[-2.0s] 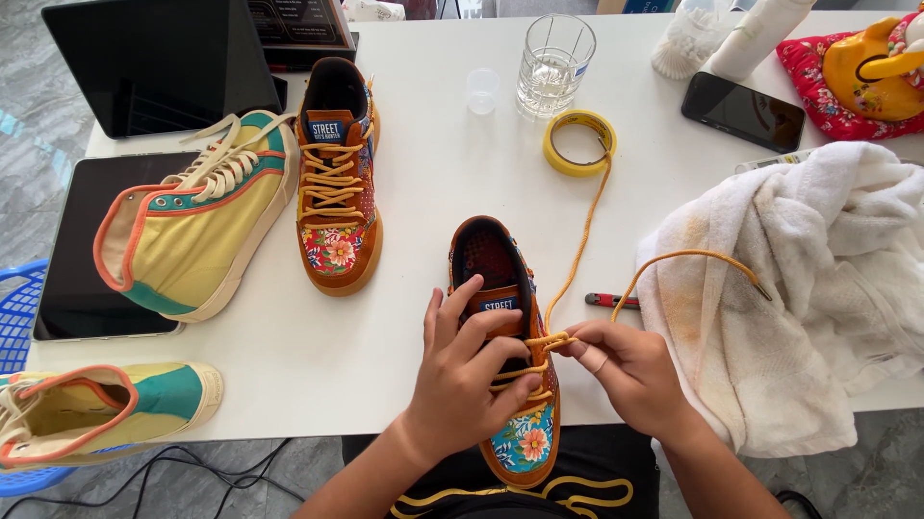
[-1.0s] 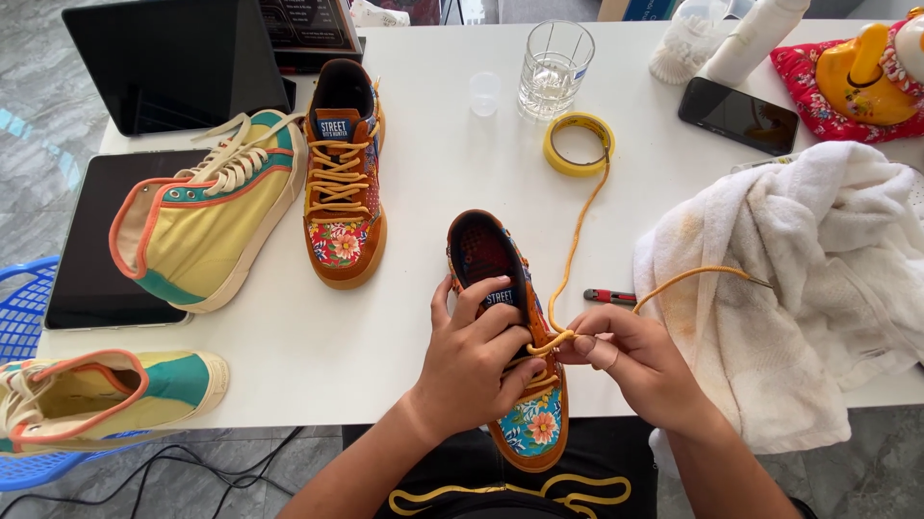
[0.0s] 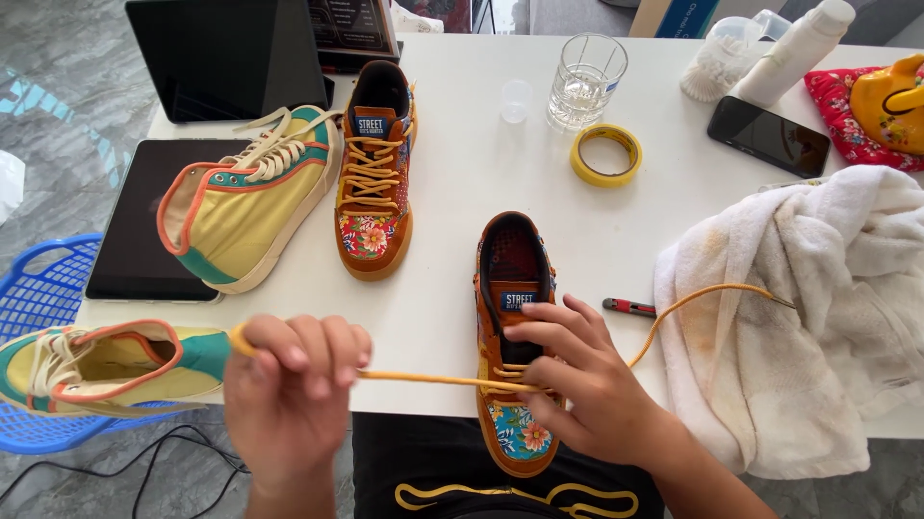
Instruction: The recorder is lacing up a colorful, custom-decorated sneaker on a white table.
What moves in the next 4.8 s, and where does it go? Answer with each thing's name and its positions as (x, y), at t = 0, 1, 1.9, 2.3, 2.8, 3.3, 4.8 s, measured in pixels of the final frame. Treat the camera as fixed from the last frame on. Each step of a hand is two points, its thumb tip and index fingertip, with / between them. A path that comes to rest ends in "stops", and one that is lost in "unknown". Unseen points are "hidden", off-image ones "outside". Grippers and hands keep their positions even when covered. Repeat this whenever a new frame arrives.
orange shoelace: (469, 381) (543, 369) (500, 375) (491, 374) (492, 376) (491, 365) (488, 368)
left hand: (256, 356)/(300, 371) (417, 323)/(404, 321) (478, 368)/(480, 369) (480, 359)/(482, 359) (482, 371)/(484, 360) (487, 360)/(478, 349) (471, 343)/(478, 318)
right hand: (526, 394)/(529, 383) outside/(566, 507) (513, 360)/(515, 343) (505, 368)/(506, 359) (509, 368)/(506, 361) (500, 376)/(502, 364) (501, 372)/(498, 364)

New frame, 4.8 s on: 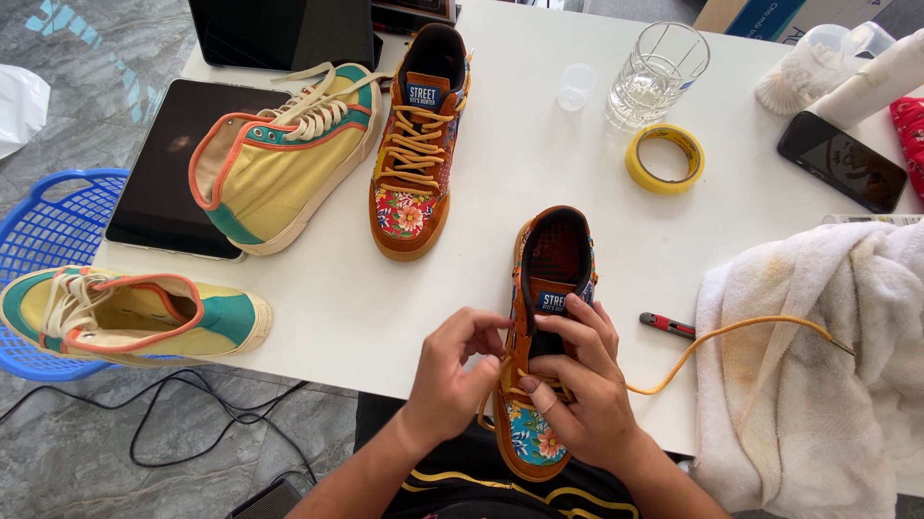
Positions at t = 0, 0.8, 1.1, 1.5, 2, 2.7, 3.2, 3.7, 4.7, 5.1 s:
orange shoelace: (515, 378) (545, 381) (544, 379) (558, 387) (518, 381) (499, 346) (494, 335) stops
left hand: (500, 349)/(510, 324) (497, 325)/(488, 317) (504, 359)/(492, 355) (498, 379)/(501, 352) (502, 320)/(504, 325) (294, 129)/(300, 138) (287, 38)/(292, 47) (320, 23)/(327, 26) (486, 309)/(489, 312) (481, 305)/(482, 311)
right hand: (528, 383)/(525, 374) (562, 398)/(583, 369) (576, 454)/(580, 436) (577, 466)/(577, 438) (523, 386)/(535, 351) (535, 385)/(552, 311) (517, 327)/(513, 285) (521, 321)/(515, 282) (519, 330)/(510, 305) (517, 328)/(510, 303)

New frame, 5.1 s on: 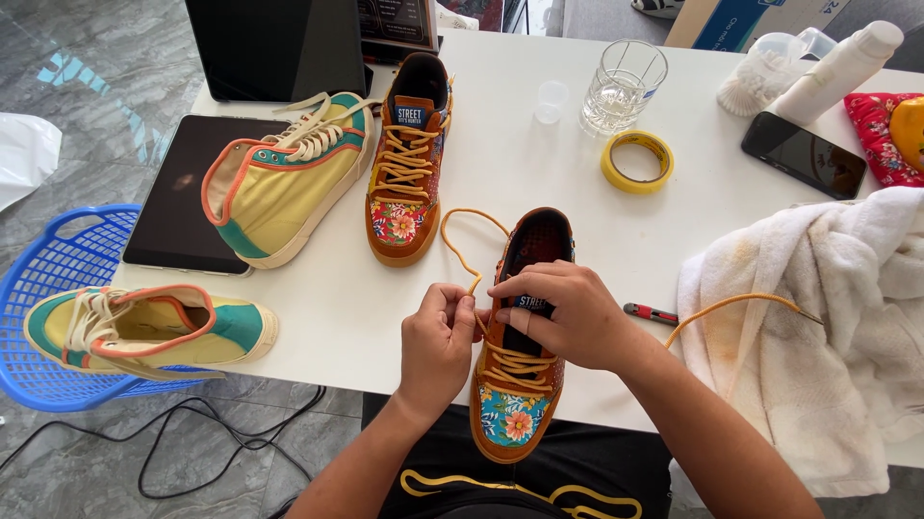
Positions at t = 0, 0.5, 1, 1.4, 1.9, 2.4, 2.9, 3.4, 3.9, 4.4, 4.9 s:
orange shoelace: (482, 324) (477, 323) (538, 332) (552, 338) (492, 361) (561, 404) (557, 388) (539, 383) (567, 437) (587, 416) (576, 420)
left hand: (471, 297)/(473, 303) (468, 315)/(459, 303) (532, 369)/(535, 358) (496, 366)/(504, 356) (479, 401)/(485, 389) (463, 468)/(475, 466) (466, 364)/(468, 367) (455, 395)/(458, 386) (506, 383)/(521, 359) (534, 360)/(533, 349) (535, 360)/(536, 355)
right hand: (505, 315)/(497, 292) (524, 295)/(510, 264) (553, 317)/(528, 272) (599, 309)/(565, 255) (543, 340)/(540, 276) (621, 302)/(607, 287) (572, 358)/(577, 354) (595, 382)/(582, 356) (566, 368)/(568, 346) (561, 366)/(565, 351) (555, 363)/(561, 352)

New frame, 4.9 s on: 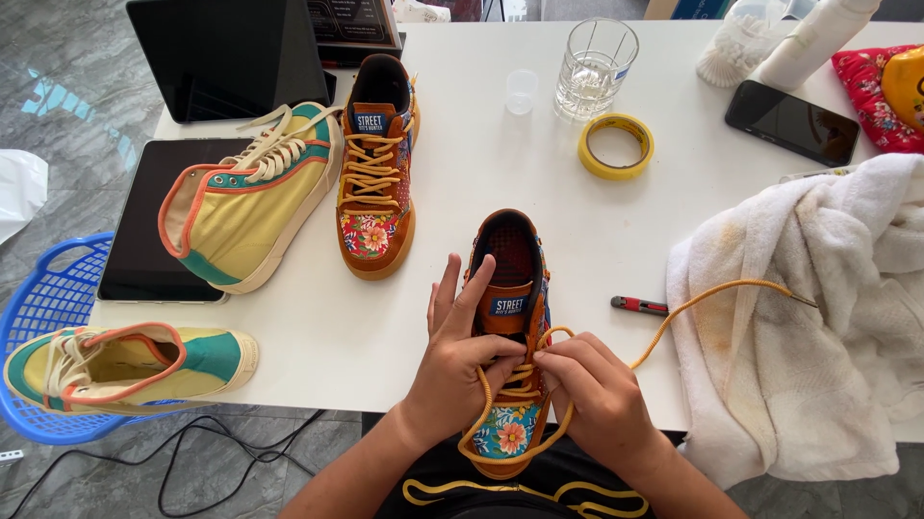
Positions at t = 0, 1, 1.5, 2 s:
orange shoelace: (563, 421) (562, 385) stops
right hand: (540, 364)/(544, 352) (532, 359)/(541, 346) (551, 364)/(547, 347) (547, 358)/(534, 321)

